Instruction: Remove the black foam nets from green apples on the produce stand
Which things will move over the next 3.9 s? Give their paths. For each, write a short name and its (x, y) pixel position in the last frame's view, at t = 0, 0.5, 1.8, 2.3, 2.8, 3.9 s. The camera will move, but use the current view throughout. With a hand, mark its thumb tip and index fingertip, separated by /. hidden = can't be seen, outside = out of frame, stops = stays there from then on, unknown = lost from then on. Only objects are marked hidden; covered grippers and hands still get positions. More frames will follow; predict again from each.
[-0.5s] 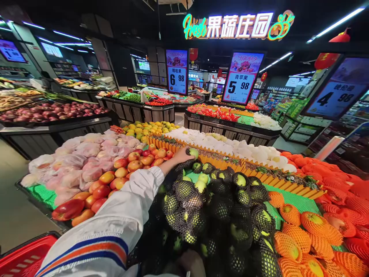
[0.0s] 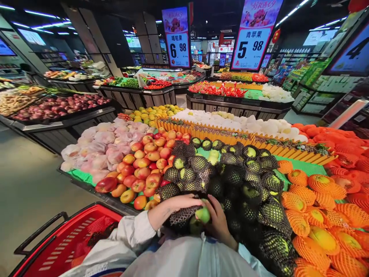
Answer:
green apple: (202, 215) (204, 208) (202, 210) (198, 215) (199, 221) (201, 213)
black foam net: (183, 218) (185, 221) (179, 214) (194, 217) (196, 228) (200, 215)
left hand: (202, 204)/(201, 200) (196, 199)/(201, 209) (183, 205)/(184, 202) (187, 202)/(184, 201) (195, 218)/(192, 218) (192, 201)/(191, 204)
right hand: (203, 217)/(205, 202) (206, 216)/(205, 200) (200, 220)/(202, 199) (200, 220)/(196, 202) (195, 225)/(198, 212) (210, 211)/(212, 217)

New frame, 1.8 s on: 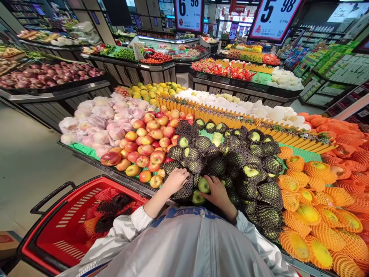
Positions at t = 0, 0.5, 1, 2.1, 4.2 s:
black foam net: (183, 187) (199, 189) (200, 198) (203, 189) (208, 185)
left hand: (187, 180)/(188, 177) (193, 176)/(190, 175) (199, 190)/(197, 190) (197, 176)/(195, 179) (206, 200)/(213, 175)
right hand: (202, 193)/(205, 176) (203, 193)/(200, 177) (200, 195)/(202, 185) (214, 186)/(214, 191) (216, 182)/(210, 180)

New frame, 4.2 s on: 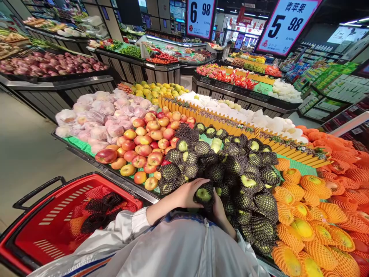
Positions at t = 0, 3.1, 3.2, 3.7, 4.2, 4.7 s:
green apple: (204, 194) (207, 137) stops
black foam net: (205, 192) (207, 139) stops
green apple: (217, 145) (215, 162) (211, 170) (202, 189) (200, 191) (201, 192)
black foam net: hidden hidden hidden (189, 136) (189, 136) (203, 163)
left hand: (201, 209)/(210, 182) (213, 173)/(220, 152) (207, 180)/(217, 161) (200, 193)/(209, 186) (187, 133)/(183, 138) (196, 167)/(193, 158)
right hand: (213, 189)/(207, 187) (199, 198)/(204, 195) (200, 198)/(205, 195) unknown

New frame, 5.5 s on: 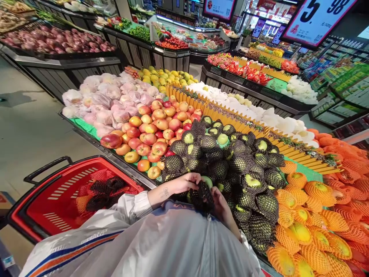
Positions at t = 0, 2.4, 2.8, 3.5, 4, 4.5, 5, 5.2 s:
green apple: (205, 187) (206, 185) (217, 182) (220, 183) (225, 184) (221, 197) (206, 204) (203, 206)
black foam net: (201, 196) (205, 190) (219, 179) (218, 183) (221, 184) (216, 195) (206, 198) (203, 197)
left hand: (198, 191)/(196, 184) (200, 167)/(207, 173) (212, 176)/(207, 179) (219, 192)/(213, 191) (213, 184)/(208, 185) (209, 179)/(208, 182) (214, 186)/(212, 187) (212, 188)/(207, 189)
right hand: (220, 196)/(212, 195) (209, 198)/(221, 176) (219, 186)/(221, 175) (209, 192)/(225, 177) (217, 194)/(233, 179) (211, 208)/(232, 182) (207, 207)/(212, 195) (208, 206)/(209, 193)

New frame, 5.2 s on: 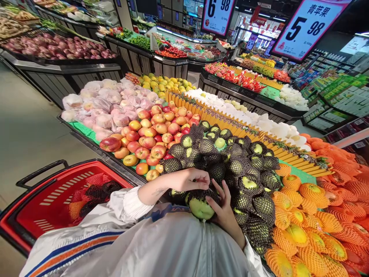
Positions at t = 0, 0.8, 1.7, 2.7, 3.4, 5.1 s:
green apple: (202, 206) (200, 207) (217, 185) (217, 148) (218, 148) hidden
black foam net: (202, 198) (201, 198) (220, 187) (216, 150) (218, 149) hidden
green apple: (220, 143) (220, 143) (220, 143) hidden (228, 134) (201, 188)
black foam net: hidden (197, 132) (197, 132) hidden hidden (200, 124)
left hand: (211, 187)/(205, 189) (214, 190)/(209, 186) (215, 203)/(225, 172) (226, 145)/(224, 142) (228, 140)/(226, 133) (200, 129)/(198, 129)
right hand: (206, 207)/(208, 194) (205, 206)/(205, 191) (208, 192)/(230, 179) (209, 186)/(222, 177) (209, 186)/(219, 177) (196, 197)/(203, 177)

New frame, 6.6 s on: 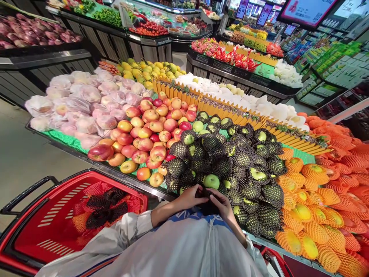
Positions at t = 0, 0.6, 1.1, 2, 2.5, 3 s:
green apple: (212, 182) (212, 182) (212, 183) (215, 189) (215, 192) (220, 190)
black foam net: (206, 199) (209, 202) (212, 192) (215, 196) (215, 190) (218, 188)
left hand: (208, 199)/(203, 194) (211, 201)/(207, 196) (207, 182)/(204, 178) (208, 199)/(214, 183) (210, 193)/(214, 184) (211, 179)/(207, 182)
right hand: (212, 196)/(207, 191) (212, 199)/(212, 195) (225, 191)/(218, 187) (227, 190)/(224, 189) (229, 186)/(214, 182) unknown

